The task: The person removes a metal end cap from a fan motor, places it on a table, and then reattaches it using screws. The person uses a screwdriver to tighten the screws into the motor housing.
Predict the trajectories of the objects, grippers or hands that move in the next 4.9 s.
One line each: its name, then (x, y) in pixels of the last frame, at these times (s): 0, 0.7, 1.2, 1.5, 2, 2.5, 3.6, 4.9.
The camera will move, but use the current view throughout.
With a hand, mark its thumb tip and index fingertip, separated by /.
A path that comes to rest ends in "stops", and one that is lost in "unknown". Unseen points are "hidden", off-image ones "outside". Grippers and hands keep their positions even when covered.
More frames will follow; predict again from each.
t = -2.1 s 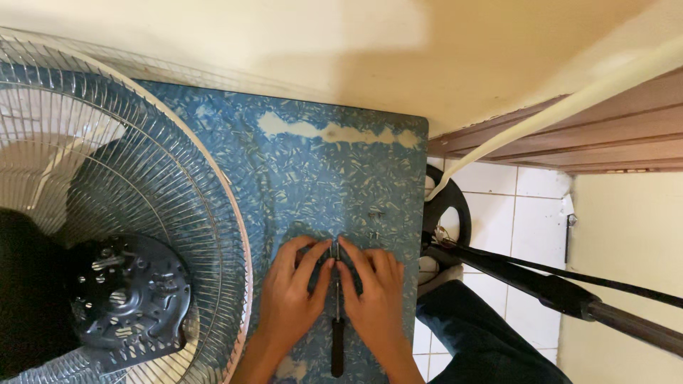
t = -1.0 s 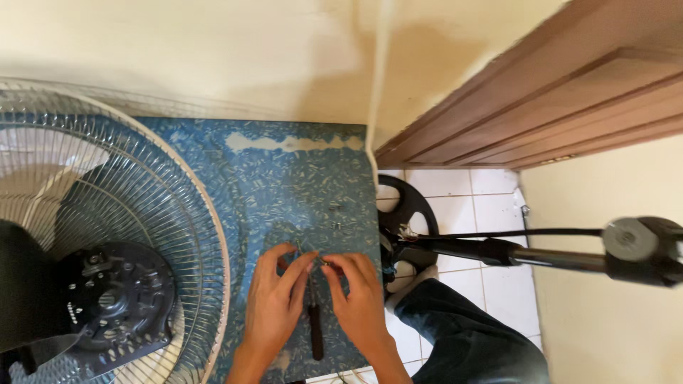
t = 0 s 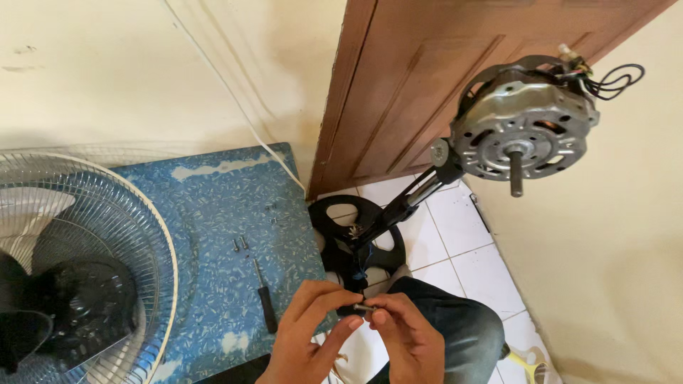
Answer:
long metal bolt: (364, 307) (386, 325) (387, 333) (391, 331) (390, 333) (396, 330) stops
left hand: (358, 321)/(353, 298) (382, 331)/(373, 313) (377, 323)/(374, 327) (383, 332)/(382, 323) (382, 323)/(376, 329) (400, 335)/(394, 324) (396, 335)/(391, 318) (391, 327)/(386, 323)
right hand: (378, 313)/(369, 303) (389, 335)/(387, 317) (393, 341)/(394, 324) (395, 339)/(395, 322) (393, 341)/(394, 325) (402, 338)/(402, 321) (405, 337)/(409, 322) (405, 342)/(407, 325)

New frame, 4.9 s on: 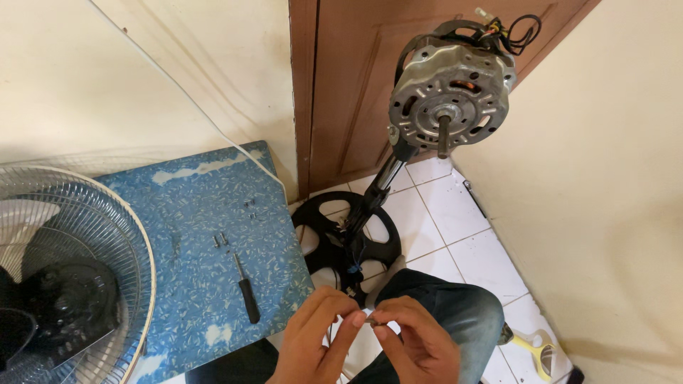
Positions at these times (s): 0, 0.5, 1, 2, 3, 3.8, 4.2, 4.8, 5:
long metal bolt: (371, 319) (374, 315) (377, 311) (380, 310) (371, 305) (415, 294) (456, 224) (430, 131) (425, 135)
small metal nut: (364, 315) (360, 304) (370, 302) (379, 309) (373, 304) (366, 260) (386, 198) hidden hidden
left hand: (359, 316)/(355, 313) (355, 304)/(347, 303) (365, 307)/(362, 296) (372, 320)/(376, 301) (371, 310)/(368, 299) (362, 267)/(356, 258) (378, 205)/(383, 194) (413, 144)/(416, 119) (413, 149)/(414, 123)
right hand: (377, 330)/(377, 313) (388, 323)/(386, 313) (378, 323)/(385, 303) (389, 316)/(389, 303) (365, 319)/(376, 296) (415, 300)/(419, 285) (454, 232)/(466, 212) (449, 137)/(449, 116) (435, 138)/(439, 116)

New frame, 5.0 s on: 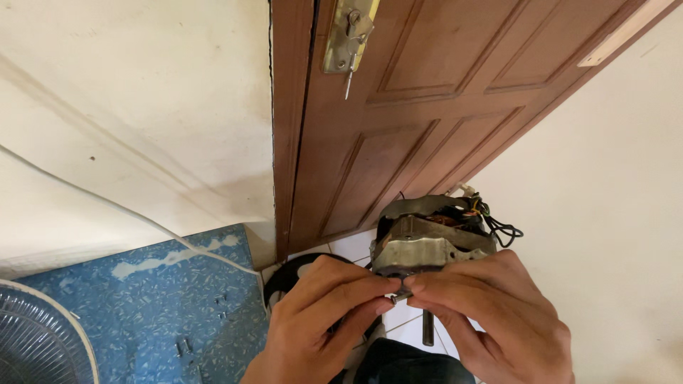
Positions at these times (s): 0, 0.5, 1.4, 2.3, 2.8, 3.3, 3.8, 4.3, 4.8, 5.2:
long metal bolt: (402, 294) (399, 282) (393, 260) (398, 246) (400, 243) (402, 240) (401, 238) (403, 243) (408, 250) (413, 250)
metal fan motor: (431, 243) (431, 243) (427, 254) (425, 255) (422, 255) (424, 251) (423, 253) (426, 258) stops
left hand: (389, 306)/(389, 281) (380, 295)/(376, 279) (385, 277)/(379, 260) (394, 256)/(384, 245) (395, 251)/(383, 232) (395, 254)/(383, 234) (392, 250)/(383, 231) (394, 258)/(383, 240) (392, 250)/(382, 238) (392, 245)/(385, 234)
right hand: (415, 293)/(419, 275) (407, 286)/(426, 268) (506, 264)/(444, 223) (440, 230)/(413, 217) (423, 230)/(412, 222) (409, 294)/(405, 213) (415, 296)/(408, 218) (413, 298)/(415, 219) (413, 272)/(423, 261) (422, 268)/(435, 250)

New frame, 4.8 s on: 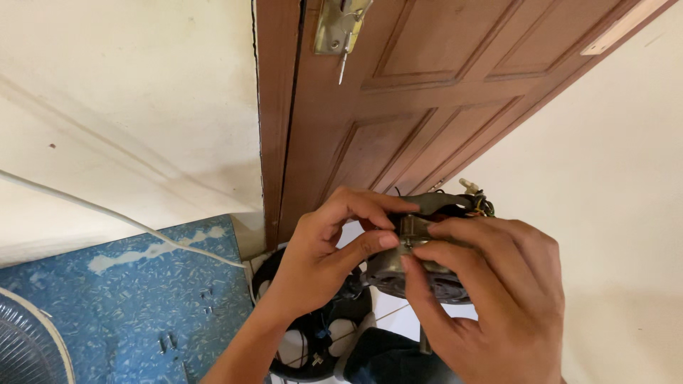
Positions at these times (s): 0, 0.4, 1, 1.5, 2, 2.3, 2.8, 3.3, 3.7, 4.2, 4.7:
left hand: (392, 237)/(382, 225) (392, 233)/(384, 222) (396, 243)/(384, 233) (394, 246)/(387, 234) (393, 244)/(386, 232) (394, 244)/(386, 232) (390, 241)/(381, 227) (395, 239)/(386, 226) (395, 241)/(388, 228) (395, 241)/(387, 227) (378, 243)/(378, 219)
right hand: (414, 259)/(425, 247) (423, 254)/(436, 236) (426, 250)/(448, 247) (423, 259)/(437, 201) (413, 253)/(416, 218) (413, 251)/(414, 216) (428, 247)/(432, 219) (415, 252)/(427, 246) (417, 241)/(432, 216) (423, 253)/(416, 204) (439, 240)/(439, 207)

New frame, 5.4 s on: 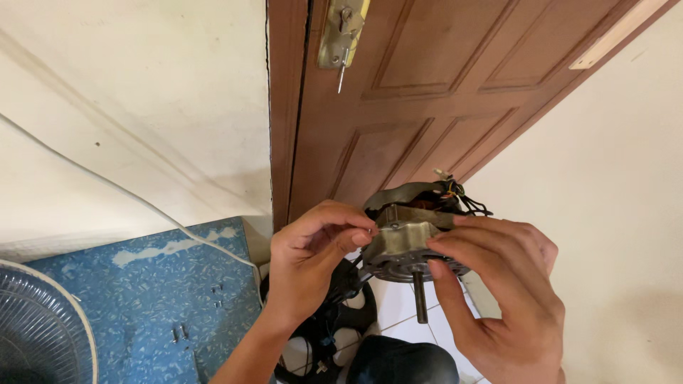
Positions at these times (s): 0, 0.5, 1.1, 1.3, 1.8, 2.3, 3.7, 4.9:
long metal bolt: (393, 218) (406, 233) (416, 257) (419, 262) (426, 267) (429, 283) (427, 280) (434, 276)
small metal nut: (372, 231) (395, 203) (413, 221) (416, 223) (410, 248) (410, 258) (416, 263) (418, 261)
metal fan motor: (418, 231) (420, 240) (430, 256) (434, 254) (431, 248) (428, 251) (423, 243) (426, 241)
left hand: (363, 235)/(367, 222) (385, 208)/(392, 193) (406, 222)/(410, 213) (407, 227)/(411, 217) (400, 251)/(402, 239) (404, 262)/(402, 249) (405, 268)/(410, 256) (410, 267)/(408, 251)
right hand: (432, 257)/(437, 240) (412, 272)/(426, 237) (421, 265)/(430, 226) (424, 271)/(433, 241) (434, 280)/(427, 245) (443, 297)/(451, 286) (421, 292)/(440, 282) (428, 289)/(447, 281)

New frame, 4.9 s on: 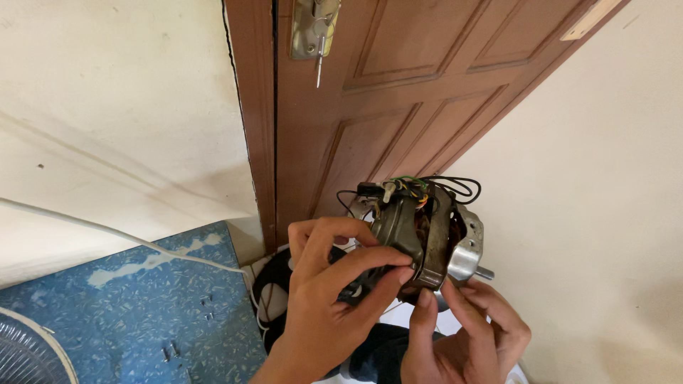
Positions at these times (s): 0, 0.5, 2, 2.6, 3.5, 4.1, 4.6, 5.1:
long metal bolt: (430, 277) (430, 277) (424, 280) (424, 279) (420, 277) (416, 278) stops
small metal nut: (413, 267) (415, 266) (407, 267) (410, 271) (406, 264) stops
left hand: (405, 273)/(401, 257) (408, 272)/(403, 257) (392, 288)/(399, 266) (399, 273)/(402, 263) (397, 267)/(396, 252) (385, 268)/(387, 252) (394, 272)/(396, 256) (393, 268)/(393, 253)
right hand: (424, 290)/(444, 283) (423, 292)/(442, 284) (418, 291)/(438, 283) (419, 291)/(438, 283) (416, 288)/(438, 282) (411, 291)/(434, 282) stops

